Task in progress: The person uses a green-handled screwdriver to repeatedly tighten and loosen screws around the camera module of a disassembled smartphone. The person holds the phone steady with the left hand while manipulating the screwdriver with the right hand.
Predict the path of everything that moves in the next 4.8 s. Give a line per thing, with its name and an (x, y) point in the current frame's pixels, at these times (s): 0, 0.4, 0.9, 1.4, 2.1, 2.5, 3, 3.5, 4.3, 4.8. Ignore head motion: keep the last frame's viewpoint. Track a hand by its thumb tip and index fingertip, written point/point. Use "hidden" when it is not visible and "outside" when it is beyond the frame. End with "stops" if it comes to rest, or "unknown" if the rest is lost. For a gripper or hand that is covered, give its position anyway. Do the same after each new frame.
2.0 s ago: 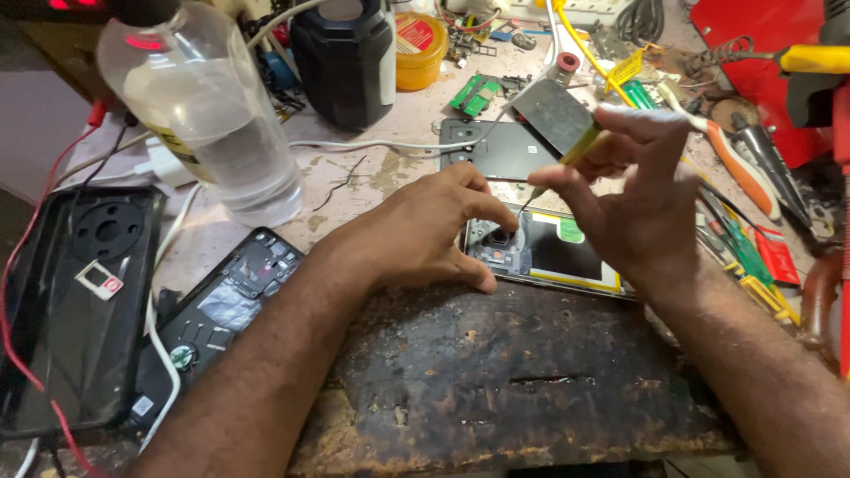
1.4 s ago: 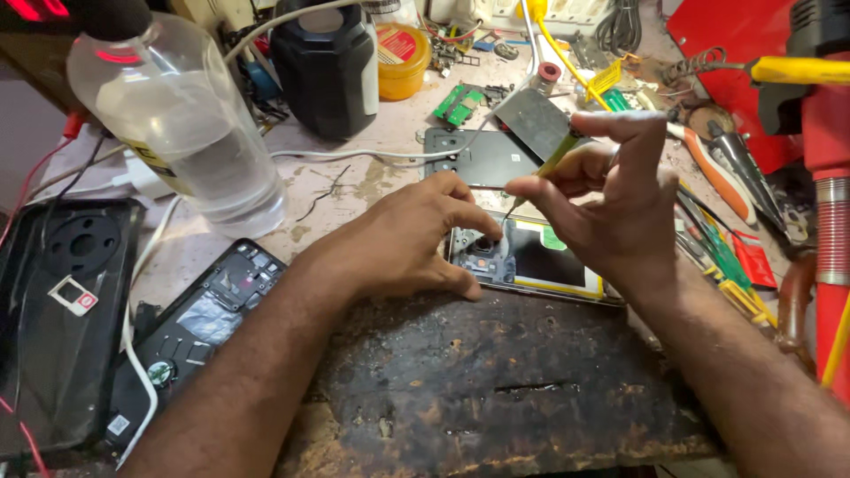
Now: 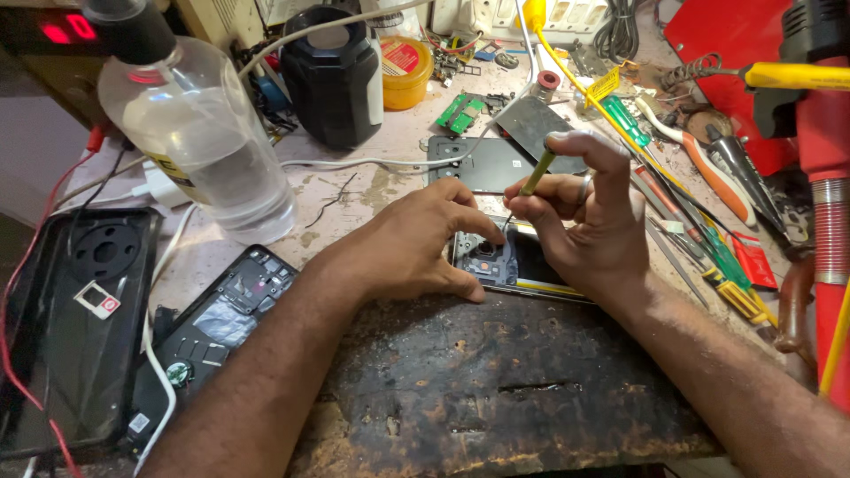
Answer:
green-handled screwdriver: (535, 178) (534, 183) (625, 118) (555, 184) (514, 244) (516, 252) (542, 167) (559, 212) (549, 215) (536, 219)
left hand: (476, 307)/(501, 241) (476, 306)/(499, 244) (476, 304)/(500, 240) (480, 303)/(483, 207) (479, 302)/(480, 202) (479, 301)/(478, 200) (479, 301)/(478, 205) stops
right hand: (521, 199)/(562, 146) (515, 202)/(561, 147) (602, 137)/(659, 59) (539, 198)/(546, 186) (509, 262)/(507, 246) (518, 268)/(504, 246) (545, 193)/(524, 176) (537, 231)/(609, 185) (522, 239)/(586, 193) (522, 243)/(570, 198)

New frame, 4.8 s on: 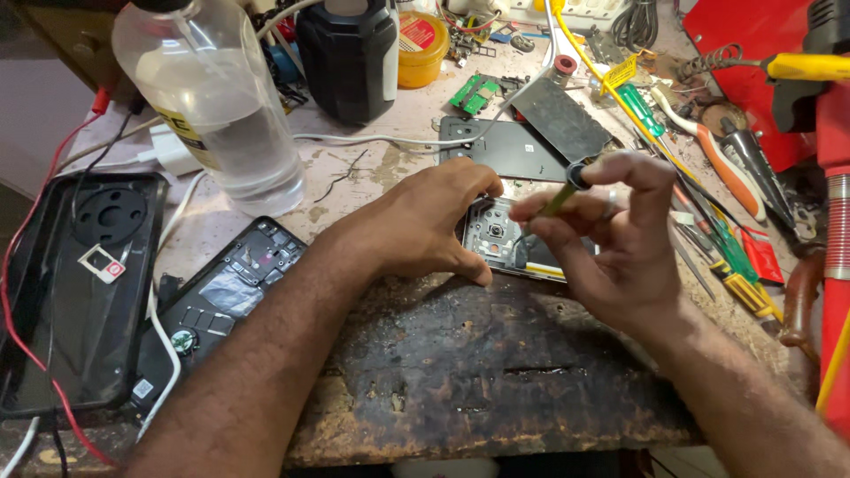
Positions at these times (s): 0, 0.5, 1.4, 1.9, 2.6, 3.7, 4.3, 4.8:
green-handled screwdriver: (556, 200) (559, 193) (548, 198) (542, 204) (576, 160) (554, 178) (577, 172) (539, 219)
right hand: (540, 225)/(593, 180) (534, 215)/(608, 158) (534, 225)/(585, 169) (525, 233)/(578, 179) (555, 178)/(557, 179) (541, 197)/(550, 184) (555, 190)/(558, 185) (533, 245)/(528, 238)

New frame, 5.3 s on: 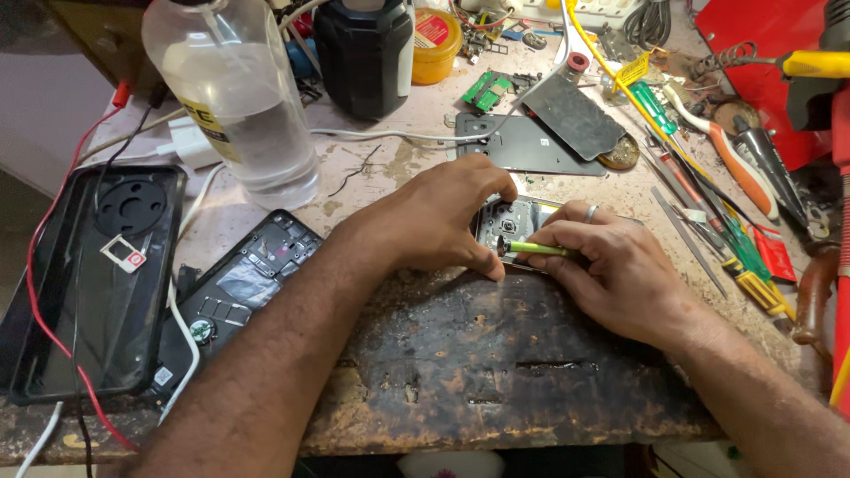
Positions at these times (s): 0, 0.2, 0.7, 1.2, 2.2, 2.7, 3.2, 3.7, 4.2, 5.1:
green-handled screwdriver: (537, 248) (538, 252) (539, 253) (608, 199) (584, 219) (583, 216) (581, 216) (574, 218) stops
right hand: (541, 265)/(531, 249) (538, 268)/(527, 251) (541, 267)/(526, 253) (588, 217)/(656, 162) (558, 246)/(629, 197) (565, 242)/(626, 192) (547, 248)/(624, 183) (555, 253)/(612, 197) (552, 246)/(606, 198) (544, 253)/(609, 187)

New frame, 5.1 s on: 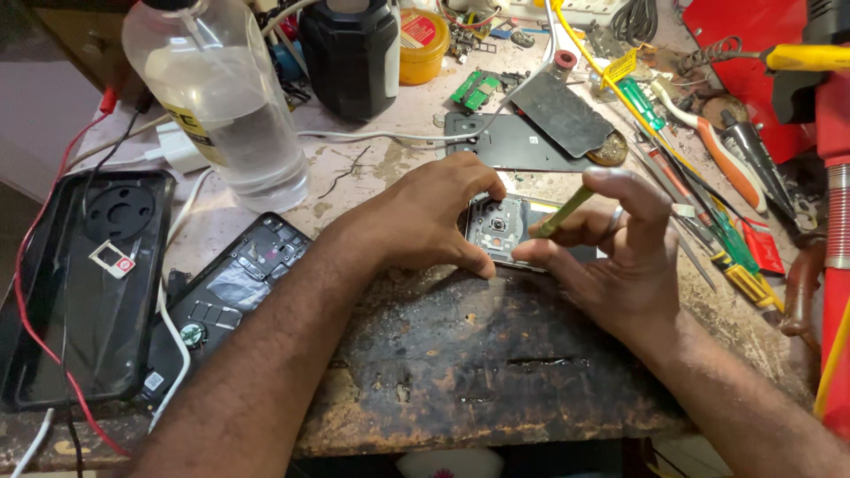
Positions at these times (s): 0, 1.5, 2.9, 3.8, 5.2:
green-handled screwdriver: (560, 214) (567, 176) (564, 147) (519, 192) (566, 137)
opened smartphone with exposed battery: (547, 238) (547, 238) (577, 248) (569, 248) (567, 248)
left hand: (487, 277)/(497, 196) (488, 276)/(498, 197) (497, 284)/(501, 177) (488, 284)/(476, 188) (490, 286)/(493, 195)
right hand: (534, 250)/(595, 184) (536, 213)/(604, 132) (553, 160)/(556, 148) (511, 204)/(512, 190) (539, 162)/(604, 90)

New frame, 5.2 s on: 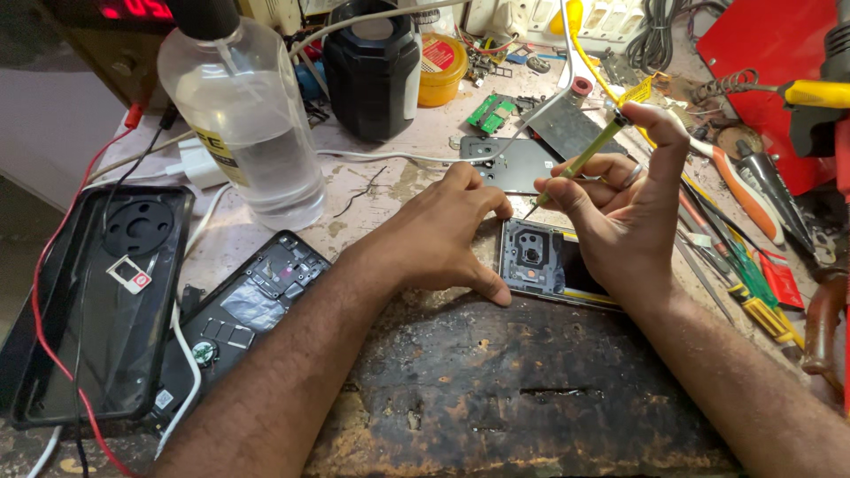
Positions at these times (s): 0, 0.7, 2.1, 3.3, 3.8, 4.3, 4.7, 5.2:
green-handled screwdriver: (582, 159) (560, 167) (549, 175) (552, 169) (556, 175) (633, 110) (570, 184) (528, 213)
right hand: (553, 183)/(621, 115) (540, 192)/(593, 132) (531, 192)/(581, 136) (533, 196)/(578, 137) (531, 202)/(583, 143) (604, 147)/(672, 71) (550, 209)/(551, 193) (522, 229)/(526, 214)

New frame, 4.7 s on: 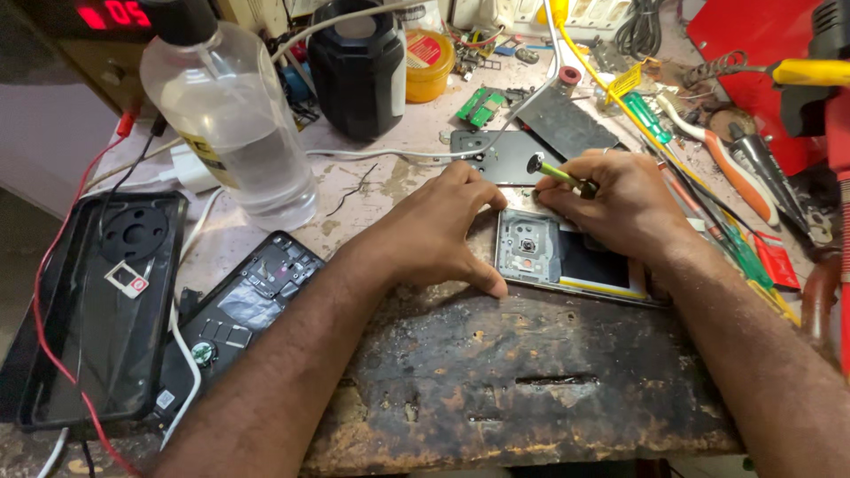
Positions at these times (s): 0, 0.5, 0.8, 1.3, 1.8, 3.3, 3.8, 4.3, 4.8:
green-handled screwdriver: (562, 175) (520, 205) (522, 206) (527, 207) (568, 153) (532, 173) (534, 164) (542, 162) (545, 166)
right hand: (543, 200)/(544, 185) (515, 222)/(519, 207) (516, 223)/(510, 210) (522, 220)/(512, 204) (554, 177)/(628, 96) (514, 190)/(564, 131) (510, 198)/(570, 131) (530, 181)/(571, 122) (524, 194)/(570, 127)

